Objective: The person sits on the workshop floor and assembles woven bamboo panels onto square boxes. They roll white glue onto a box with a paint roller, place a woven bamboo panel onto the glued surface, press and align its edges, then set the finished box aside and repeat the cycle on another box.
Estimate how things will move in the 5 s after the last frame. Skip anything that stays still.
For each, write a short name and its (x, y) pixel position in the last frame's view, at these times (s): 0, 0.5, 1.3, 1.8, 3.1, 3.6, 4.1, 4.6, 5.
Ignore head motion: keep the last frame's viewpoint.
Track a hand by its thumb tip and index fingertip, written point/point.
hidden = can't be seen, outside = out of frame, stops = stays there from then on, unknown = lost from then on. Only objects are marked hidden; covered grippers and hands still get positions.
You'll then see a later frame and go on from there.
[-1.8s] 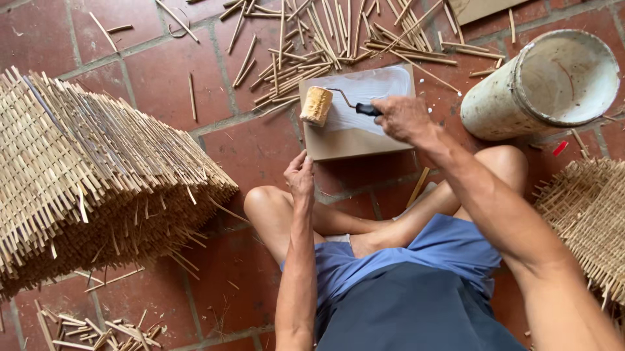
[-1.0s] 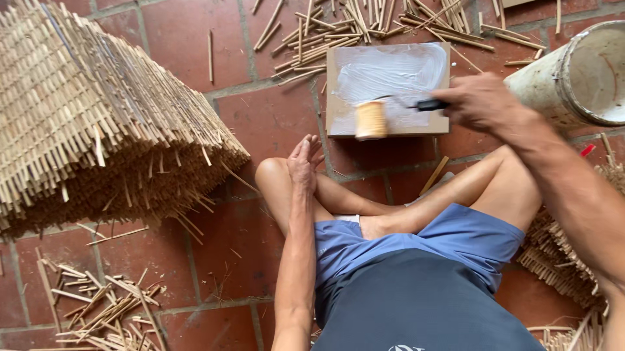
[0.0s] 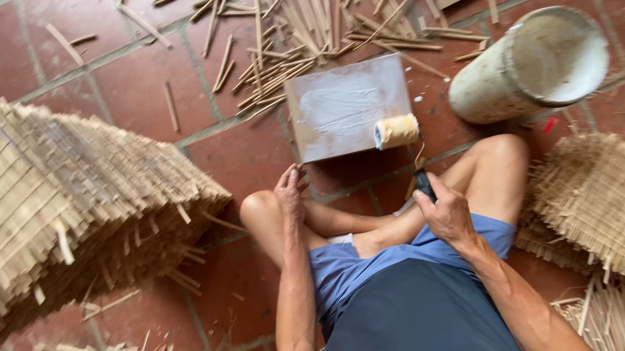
paint roller with black handle: (396, 132) (308, 119) (311, 145) (419, 122) (300, 83) (549, 25) (540, 101) (549, 93) (549, 93)
woven bamboo panel: (586, 200) (586, 200) (586, 200) (586, 200) (586, 200) (586, 200) (586, 200) (589, 219) (591, 219)
left hand: (294, 169)/(295, 162) (286, 172)/(288, 164) (283, 175)/(283, 166) (289, 174)/(289, 165) (288, 163)/(288, 156) (298, 173)/(295, 166) (325, 201)/(321, 199) (347, 208)/(341, 201) (346, 209)/(339, 201)
right hand: (414, 188)/(419, 172) (324, 178)/(332, 161) (353, 178)/(354, 161) (482, 114)/(482, 100) (345, 47)/(356, 44) (619, 93)/outside (564, 191)/(592, 175) outside outside

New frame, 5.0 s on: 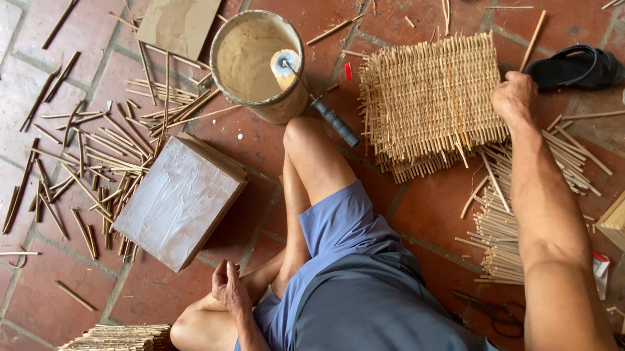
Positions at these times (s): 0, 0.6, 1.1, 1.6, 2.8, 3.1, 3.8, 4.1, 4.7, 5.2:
woven bamboo panel: (436, 97) (326, 135) (210, 175) (192, 193) (190, 185) (197, 197) (213, 187) (179, 164) (157, 187) (150, 241)
left hand: (229, 262)/(224, 258) (232, 251)/(224, 243) (107, 303)/(124, 269) (134, 241)/(133, 233) (144, 235)/(140, 234) (147, 244)/(150, 243) (147, 251)/(149, 246) (74, 270)/(64, 264) (66, 347)/(47, 346) outside

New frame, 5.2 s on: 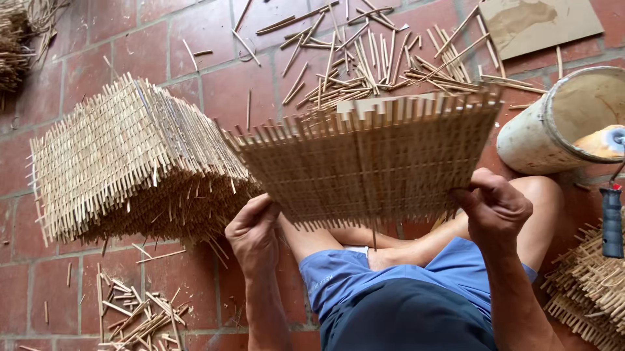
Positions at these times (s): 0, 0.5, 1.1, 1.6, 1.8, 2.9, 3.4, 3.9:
paint roller with black handle: (603, 142) (603, 142) (603, 142) (603, 142) (603, 142) (603, 142) (575, 122) (557, 145)
woven bamboo panel: (366, 161) (142, 126) (105, 125) (109, 130) (111, 131) (148, 134) stops
left hand: (274, 207)/(268, 195) (34, 197)/(33, 188) (33, 165)/(26, 158) (49, 174)/(39, 167) (50, 176)/(42, 167) (330, 205)/(332, 200) (337, 211)/(339, 207) (340, 211)/(342, 206)
right hand: (455, 192)/(464, 186) (228, 83)/(227, 77) (145, 103)/(160, 107) (148, 111)/(171, 118) (147, 112)/(170, 120) (557, 232)/(618, 217) outside (616, 142)/(618, 145)

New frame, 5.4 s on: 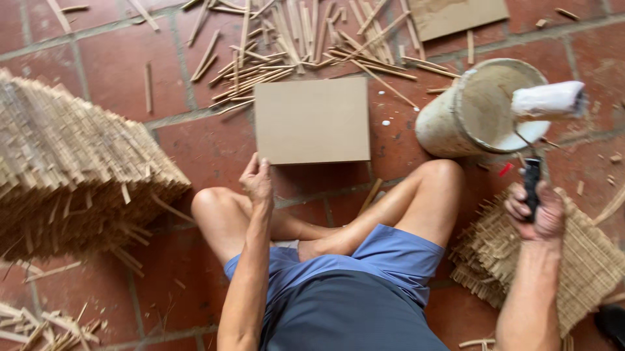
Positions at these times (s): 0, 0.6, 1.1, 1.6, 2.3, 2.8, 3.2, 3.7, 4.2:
paint roller with black handle: (547, 101) (357, 68) (350, 101) (328, 100) (342, 76) (255, 80) (384, 81) (252, 106) (346, 112)
left hand: (266, 157)/(260, 147) (262, 153)/(259, 146) (261, 155)/(257, 148) (259, 156)/(256, 148) (260, 156)/(257, 148) (257, 154)/(254, 147) (255, 156)/(253, 149) (249, 167)/(249, 159) (246, 170)/(245, 160)
right hand: (551, 183)/(526, 176) (433, 113)/(431, 97) (404, 107)/(402, 85) (388, 82)/(380, 74) (397, 62)/(391, 51) (309, 57)/(300, 51) (446, 77)/(444, 58) (308, 88)/(299, 80) (404, 112)/(398, 95)

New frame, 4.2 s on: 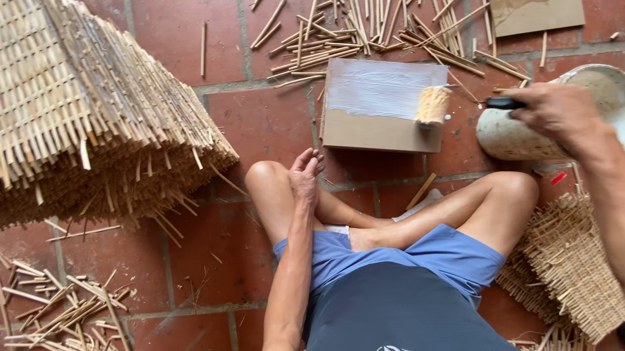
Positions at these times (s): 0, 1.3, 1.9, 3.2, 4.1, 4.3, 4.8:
paint roller with black handle: (432, 105) (365, 138) (378, 126) (418, 73) (463, 100) (540, 79) (558, 147)
left hand: (315, 153)/(312, 143) (309, 160)/(307, 149) (311, 159)/(308, 148) (312, 154)/(309, 144) (312, 161)/(309, 149) (314, 165)/(310, 153) (318, 185)/(316, 189)
right hand: (504, 113)/(500, 94) (439, 136)/(437, 132) (445, 133)/(442, 119) (481, 73)/(481, 53) (536, 107)/(537, 96) (594, 159)/(609, 141) (537, 223)/(575, 212)

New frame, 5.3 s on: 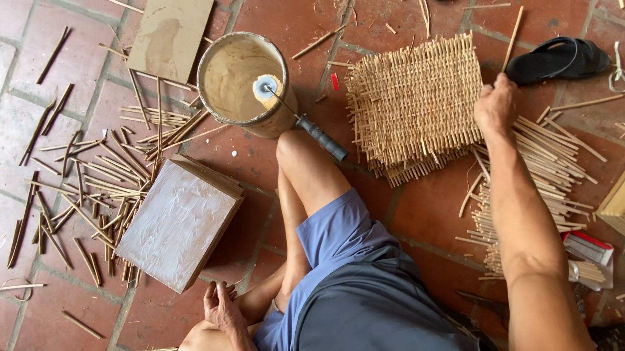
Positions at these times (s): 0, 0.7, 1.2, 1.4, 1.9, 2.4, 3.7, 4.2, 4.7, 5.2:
woven bamboo panel: (420, 102) (449, 74) (294, 131) (212, 217) (187, 202) (187, 203) (221, 201) (212, 216) (210, 221) (216, 211)
left hand: (219, 281)/(212, 278) (223, 280)/(214, 277) (153, 300)/(142, 265) (150, 310)/(150, 290) (137, 256)/(133, 250) (144, 254)/(139, 253) (169, 261)/(169, 260) (164, 269)/(163, 268) (165, 273)/(166, 272) (167, 268)/(169, 267)
right hand: (490, 82)/(498, 67) (496, 69)/(492, 57) (303, 110)/(297, 89) (218, 184)/(213, 167) (196, 162)/(191, 151) (202, 163)/(201, 158) (227, 172)/(228, 167) (230, 186)/(231, 183) (236, 196)/(234, 187) (244, 189)/(244, 182)

